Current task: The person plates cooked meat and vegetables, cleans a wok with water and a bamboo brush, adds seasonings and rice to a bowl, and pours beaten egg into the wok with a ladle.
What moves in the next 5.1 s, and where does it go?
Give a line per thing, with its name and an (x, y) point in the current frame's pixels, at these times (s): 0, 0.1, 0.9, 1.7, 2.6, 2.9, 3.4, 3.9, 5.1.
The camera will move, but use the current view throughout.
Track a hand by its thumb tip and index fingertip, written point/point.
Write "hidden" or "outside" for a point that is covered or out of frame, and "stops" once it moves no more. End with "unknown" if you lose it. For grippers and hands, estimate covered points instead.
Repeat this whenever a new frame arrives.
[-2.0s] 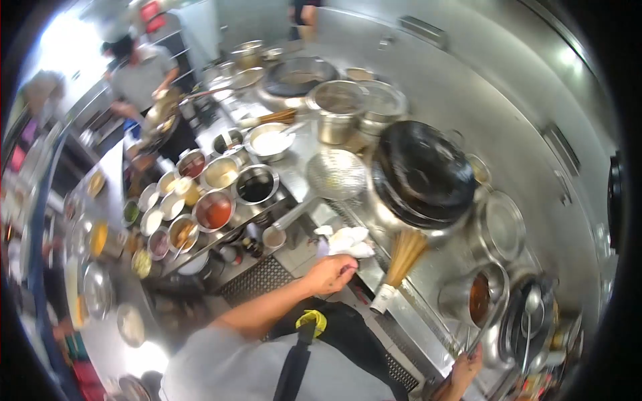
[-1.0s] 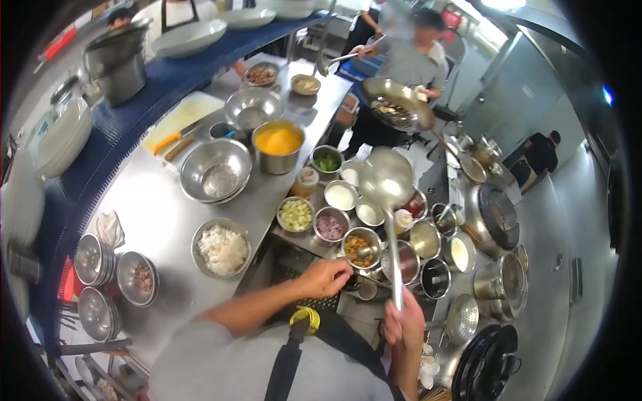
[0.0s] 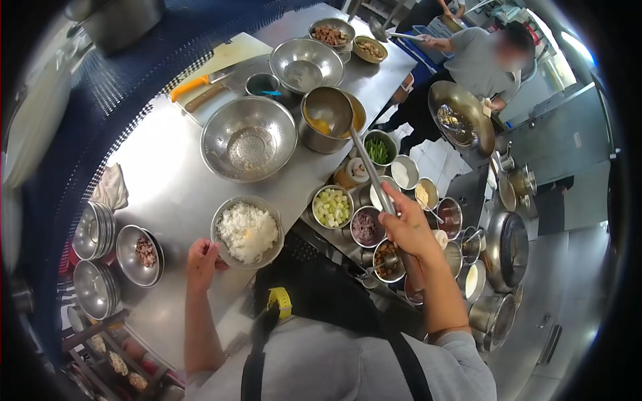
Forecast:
steel ladle with wooden handle: (357, 143) (372, 126) (367, 131) (371, 144) (385, 145) (381, 151) (391, 166) (504, 353) outside
steel bowl of white rice: (247, 232) (252, 228) (268, 217) (269, 217) (287, 227) (288, 227) (310, 204) (447, 217) (449, 344)
left hand: (217, 243)/(217, 250) (224, 243)/(223, 249) (244, 238)/(241, 243) (245, 238)/(243, 244) (256, 240)/(253, 247) (256, 241)/(253, 247) (276, 215)/(271, 221) (410, 209)/(405, 212) (451, 336)/(452, 332)
right hand: (383, 217)/(384, 185) (385, 211)/(393, 176) (386, 216)/(389, 185) (398, 210)/(390, 184) (395, 204)/(391, 179) (397, 203)/(390, 181) (402, 211)/(393, 192) (481, 369)/(482, 338) outside

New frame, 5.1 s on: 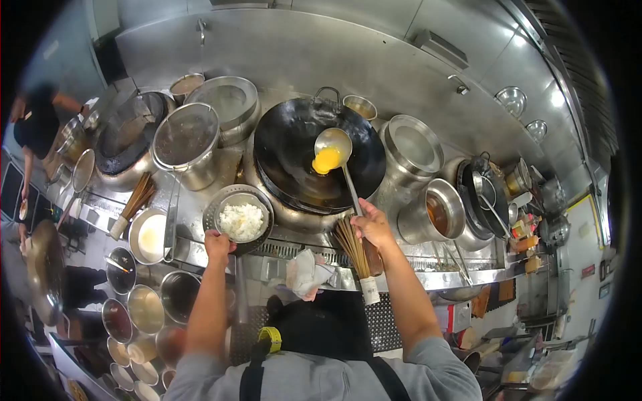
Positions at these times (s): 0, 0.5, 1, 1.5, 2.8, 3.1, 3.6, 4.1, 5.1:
steel ladle with wooden handle: (347, 177) (338, 182) (358, 224) (358, 224) (358, 224) hidden hidden hidden (359, 203)
small steel bowl for diced meat: outside outside outside outside (295, 397) (328, 203) (294, 175) outside outside
left hand: (225, 234)/(220, 231) (227, 292)/(224, 287) outside outside outside outside outside outside (314, 377)/(314, 375)
right hand: (353, 218)/(360, 200) (353, 229)/(350, 204) (305, 364)/(286, 354) outside (320, 387)/(316, 383) (339, 196)/(328, 202) (319, 175)/(295, 180) outside (380, 249)/(375, 222)

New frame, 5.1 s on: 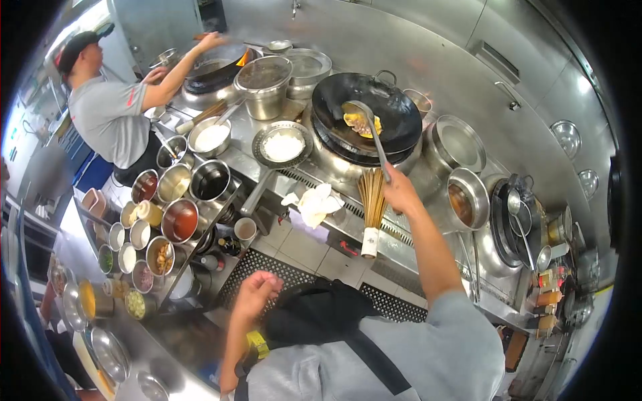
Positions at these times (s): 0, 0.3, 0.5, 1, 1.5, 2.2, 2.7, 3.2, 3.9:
steel ladle with wooden handle: (375, 135) (394, 129) (391, 133) (378, 124) (385, 131) (401, 141) (405, 134) (404, 121) (491, 214)
left hand: (273, 279)/(275, 279) (281, 254)/(283, 255) (275, 236)/(277, 238) (270, 230)/(271, 232) (294, 239)/(294, 243) (367, 259)/(375, 239) (371, 247)/(373, 236) (331, 250)/(329, 249) (355, 266)/(356, 260)
right hand: (386, 185)/(388, 161) (398, 179)/(404, 162) (386, 176)/(394, 162) (373, 166)/(383, 153) (389, 179)/(395, 163) (414, 191)/(415, 173) (413, 183)/(416, 164) (415, 178)/(419, 159) (483, 272)/(492, 259)

